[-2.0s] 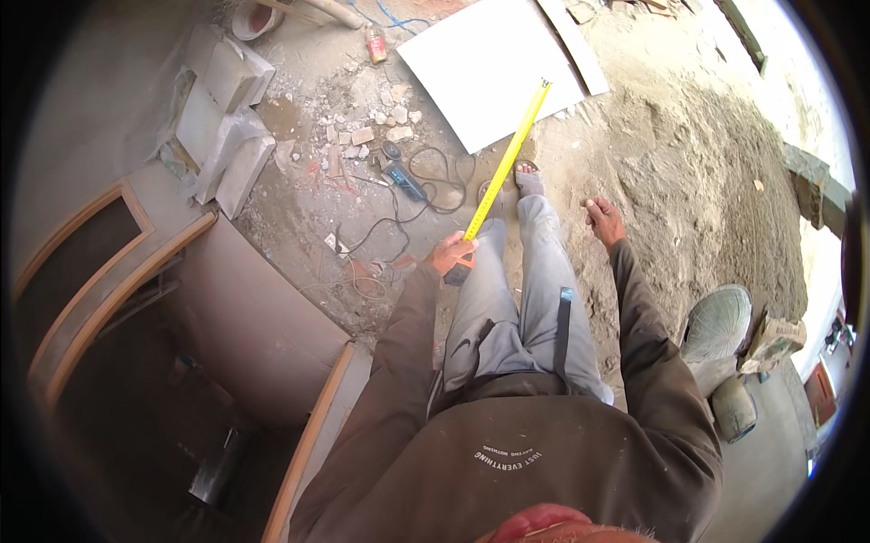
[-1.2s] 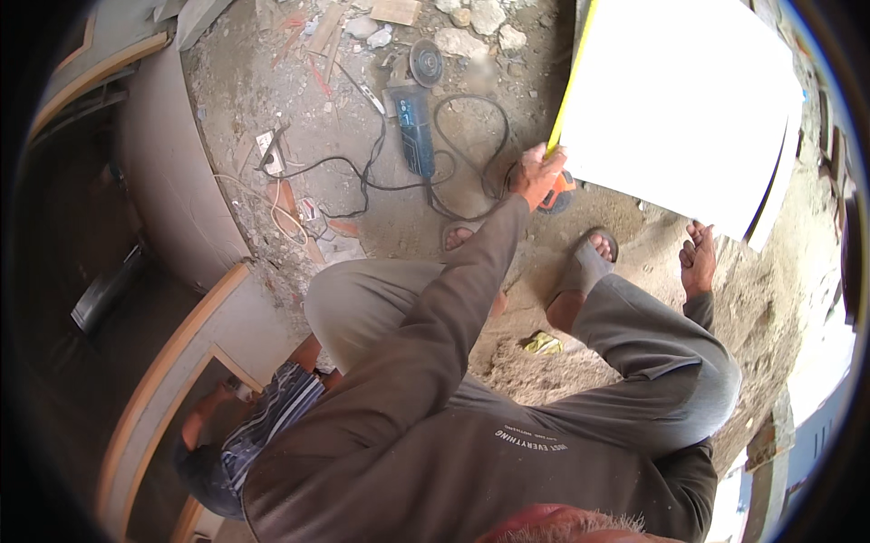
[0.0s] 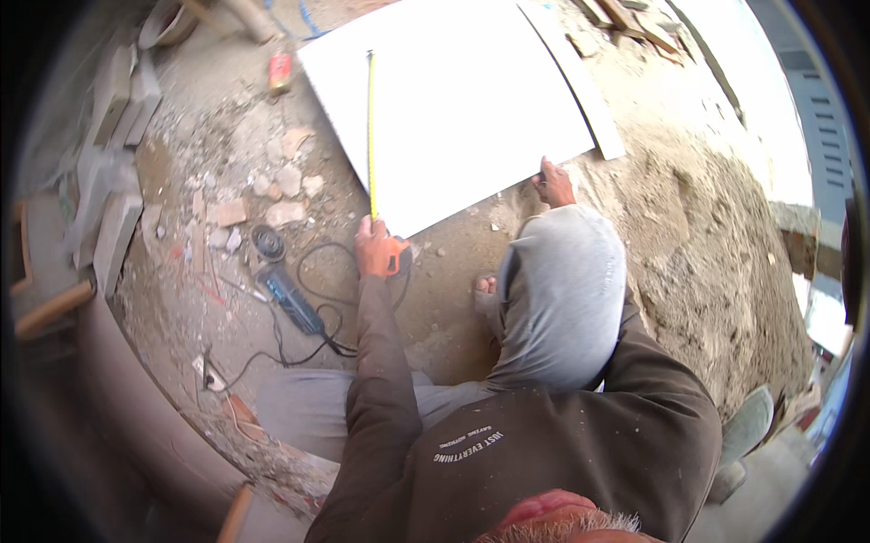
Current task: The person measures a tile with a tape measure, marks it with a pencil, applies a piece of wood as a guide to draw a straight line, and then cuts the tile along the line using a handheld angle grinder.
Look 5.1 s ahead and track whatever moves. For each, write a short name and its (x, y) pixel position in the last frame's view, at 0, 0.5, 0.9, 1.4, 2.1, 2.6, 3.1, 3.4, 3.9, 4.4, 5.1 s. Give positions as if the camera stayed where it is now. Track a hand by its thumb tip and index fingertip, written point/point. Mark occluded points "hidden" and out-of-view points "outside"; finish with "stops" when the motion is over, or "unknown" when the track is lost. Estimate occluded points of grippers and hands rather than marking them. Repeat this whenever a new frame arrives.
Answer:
orange tape measure with yellow blade: (396, 261) (327, 275) (334, 294) (336, 290) (344, 269) (337, 276) (361, 265) (361, 261) (361, 261) (361, 257) (356, 265)
thin dark marking pencil: hidden hidden hidden hidden hidden hidden hidden hidden (546, 177) (538, 183) (498, 188)
left hand: (378, 217)/(380, 218) (353, 231)/(350, 247) (366, 250)/(357, 267) (365, 252)/(351, 271) (359, 271)/(350, 257) (357, 261)/(350, 240) (385, 236)/(393, 232) (387, 230)/(397, 229) (387, 230)/(393, 226) (384, 228)/(389, 221) (387, 231)/(391, 233)
right hand: (545, 156)/(539, 175) (546, 151)/(557, 126) (491, 181)/(499, 163) (508, 172)/(503, 157) (514, 152)/(508, 138) (489, 190)/(486, 178) (495, 193)/(491, 180) (493, 193)/(489, 175) (544, 188)/(540, 174) (547, 194)/(545, 191) (504, 192)/(507, 190)

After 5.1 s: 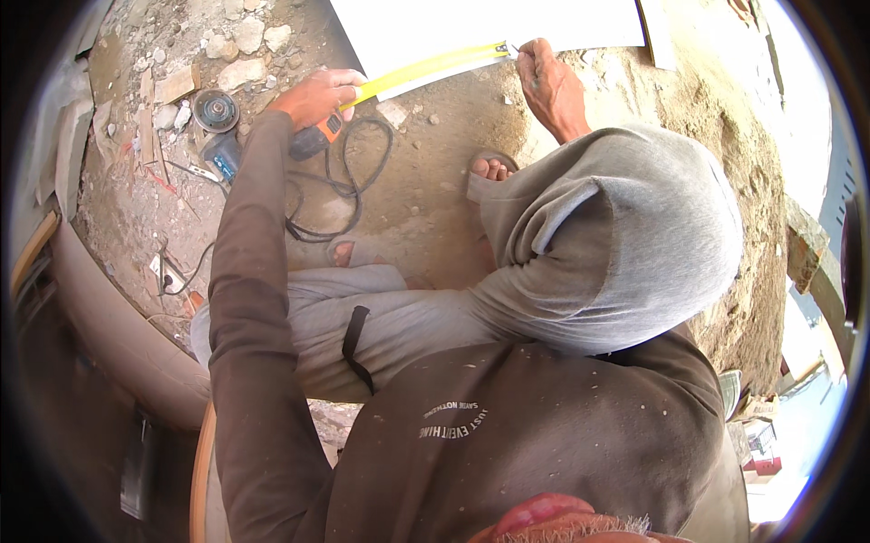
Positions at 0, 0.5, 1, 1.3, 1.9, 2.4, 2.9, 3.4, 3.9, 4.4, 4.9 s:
orange tape measure with yellow blade: (318, 134) (323, 134) (316, 137) (315, 140) (315, 140) (319, 140) (226, 116) (148, 1) outside outside outside
thin dark marking pencil: (514, 49) (511, 51) (507, 49) (504, 51) (506, 47) (508, 54) (584, 95) (594, 16) (658, 2) outside outside
left hand: (360, 90)/(365, 93) (359, 91)/(367, 89) (358, 93)/(361, 95) (357, 94)/(361, 95) (357, 93)/(361, 96) (362, 93)/(364, 96) (257, 40)/(263, 40) outside outside outside outside
right hand: (522, 55)/(526, 54) (514, 57)/(517, 51) (511, 59)/(515, 54) (513, 65)/(516, 61) (513, 62)/(517, 60) (515, 66)/(518, 67) (592, 102)/(582, 105) (606, 32)/(597, 25) (674, 11)/(666, 14) outside outside

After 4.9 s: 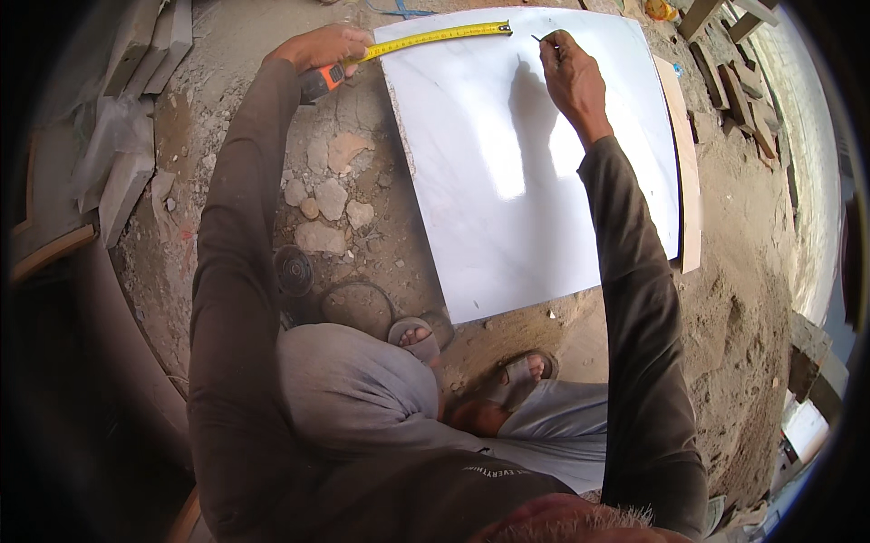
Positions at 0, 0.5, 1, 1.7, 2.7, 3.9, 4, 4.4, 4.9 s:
orange tape measure with yellow blade: (321, 80) (323, 80) (324, 83) (324, 83) (227, 182) (363, 150) stops
thin dark marking pencil: (538, 39) (513, 31) (511, 32) (513, 26) (709, 213) (613, 211) (574, 208) (557, 243) hidden
beige wood-grain strip: (685, 157) (685, 157) (685, 157) (685, 157) (678, 155) (517, 120) (491, 136) (481, 153) (457, 176)
left hand: (363, 53)/(370, 51) (366, 54)/(374, 53) (367, 54)/(373, 56) (367, 53)/(371, 56) (213, 151)/(205, 155) (474, 30)/outside (471, 47)/(450, 12) (491, 83)/(467, 33) (476, 36)/(446, 3)
right hand: (545, 46)/(545, 46) (522, 38)/(522, 38) (520, 41)/(521, 40) (519, 36)/(522, 34) (672, 220)/(697, 216) (540, 247)/(598, 215) (505, 247)/(563, 214) (512, 259)/(554, 245) (525, 301)/(520, 300)

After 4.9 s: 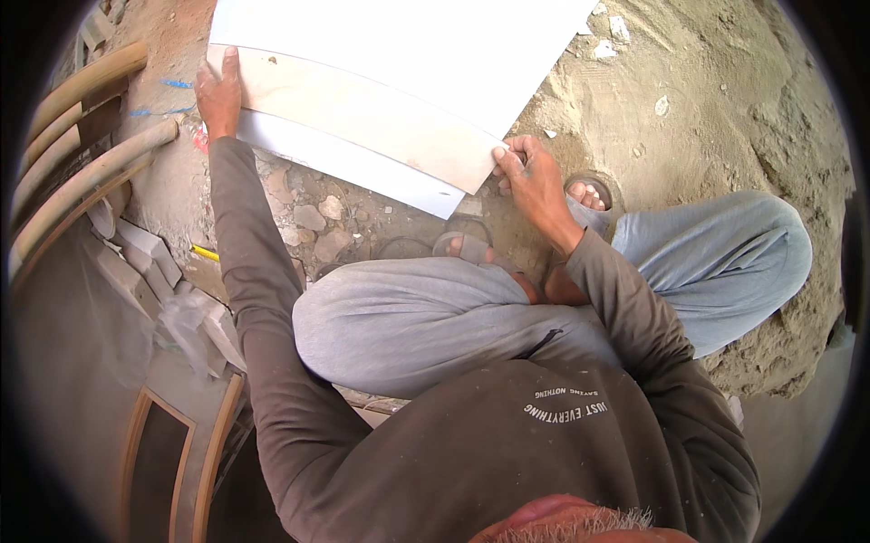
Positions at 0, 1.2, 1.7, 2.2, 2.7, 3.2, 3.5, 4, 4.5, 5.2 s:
beige wood-grain strip: (360, 111) (358, 103) (359, 102) (349, 87) (343, 86) (346, 86) (349, 85) (356, 94) stops
left hand: (233, 50)/(203, 60) (219, 48)/(193, 57) (220, 46)/(193, 54) (209, 56)/(203, 50) (212, 42)/(205, 38) (212, 43)/(205, 40) (214, 42)/(206, 40) (217, 44)/(202, 51) (306, 81)/(232, 53) (305, 78)/(233, 50)
right hand: (499, 150)/(502, 150) (509, 123)/(512, 135) (514, 120)/(516, 130) (515, 123)/(517, 134) (517, 120)/(520, 134) (516, 122)/(520, 133) (515, 123)/(518, 133) (507, 124)/(512, 135) stops

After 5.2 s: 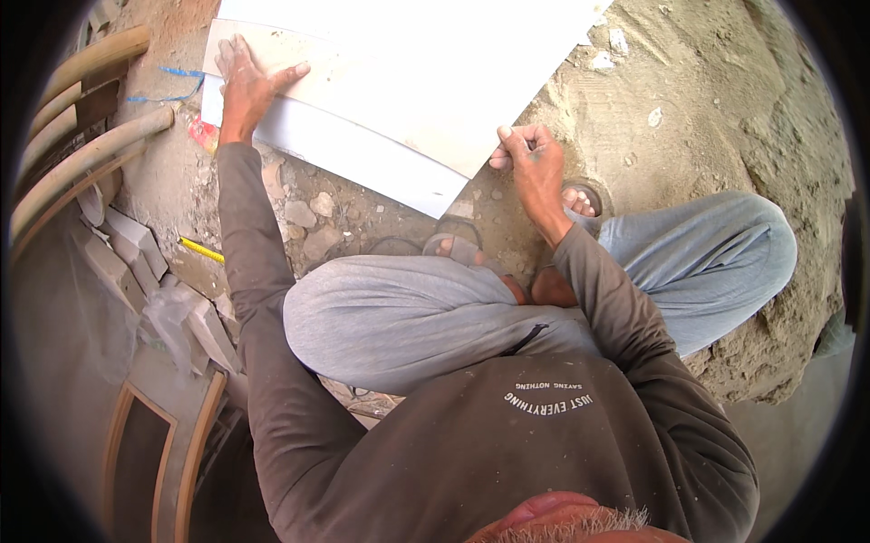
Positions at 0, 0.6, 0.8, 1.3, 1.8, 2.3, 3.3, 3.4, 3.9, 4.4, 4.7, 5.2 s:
thin dark marking pencil: hidden hidden (534, 139) (534, 140) (529, 80) (530, 82) (520, 104) (512, 114) (510, 122) (512, 120) (512, 122) (514, 115)
left hand: (308, 70)/(238, 37) (309, 72)/(238, 38) (305, 66)/(244, 43) (358, 93)/(276, 58) (362, 90)/(276, 55) (362, 91)/(276, 59) (347, 95)/(269, 61) (348, 97)/(271, 63) (351, 93)/(273, 62) (350, 94)/(271, 63) (350, 94)/(272, 62) (352, 94)/(277, 58)
right hand: (505, 128)/(509, 139) (504, 129)/(509, 138) (505, 128)/(510, 139) (510, 127)/(515, 137) (534, 92)/(529, 77) (539, 96)/(531, 99) (530, 113)/(534, 116) (525, 123)/(531, 123) (519, 131)/(525, 137) (521, 126)/(515, 135) (521, 126)/(515, 135) (523, 126)/(524, 134)

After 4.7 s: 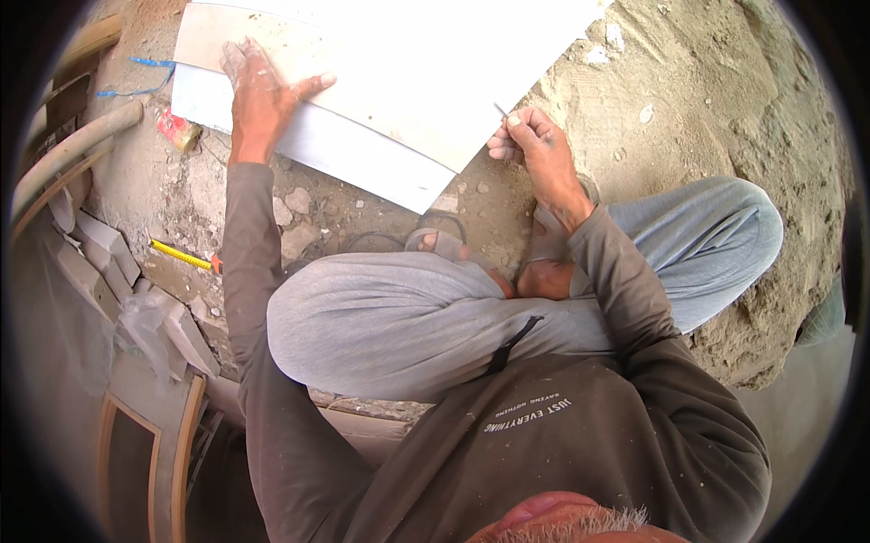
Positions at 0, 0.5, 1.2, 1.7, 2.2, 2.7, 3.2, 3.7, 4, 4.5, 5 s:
thin dark marking pencil: (503, 113) (507, 106) (471, 94) (310, 18) hidden hidden hidden outside hidden hidden hidden
beige wood-grain strip: (347, 77) (345, 77) (362, 79) (344, 81) (336, 71) (335, 71) (350, 66) (341, 54) (345, 54) (346, 61) (353, 60)
left hand: (331, 81)/(248, 47) (333, 80)/(254, 43) (339, 77)/(257, 41) (350, 74)/(254, 39) (348, 78)/(261, 41) (350, 78)/(255, 41) (351, 67)/(261, 32) (350, 62)/(259, 28) (354, 66)/(257, 34) (353, 63)/(256, 30) (346, 51)/(258, 20)
right hand: (513, 118)/(506, 127) (516, 118)/(516, 126) (500, 113)/(493, 109) (340, 19)/(329, 19) outside outside (401, 33)/(405, 34) outside outside outside (574, 163)/(582, 162)

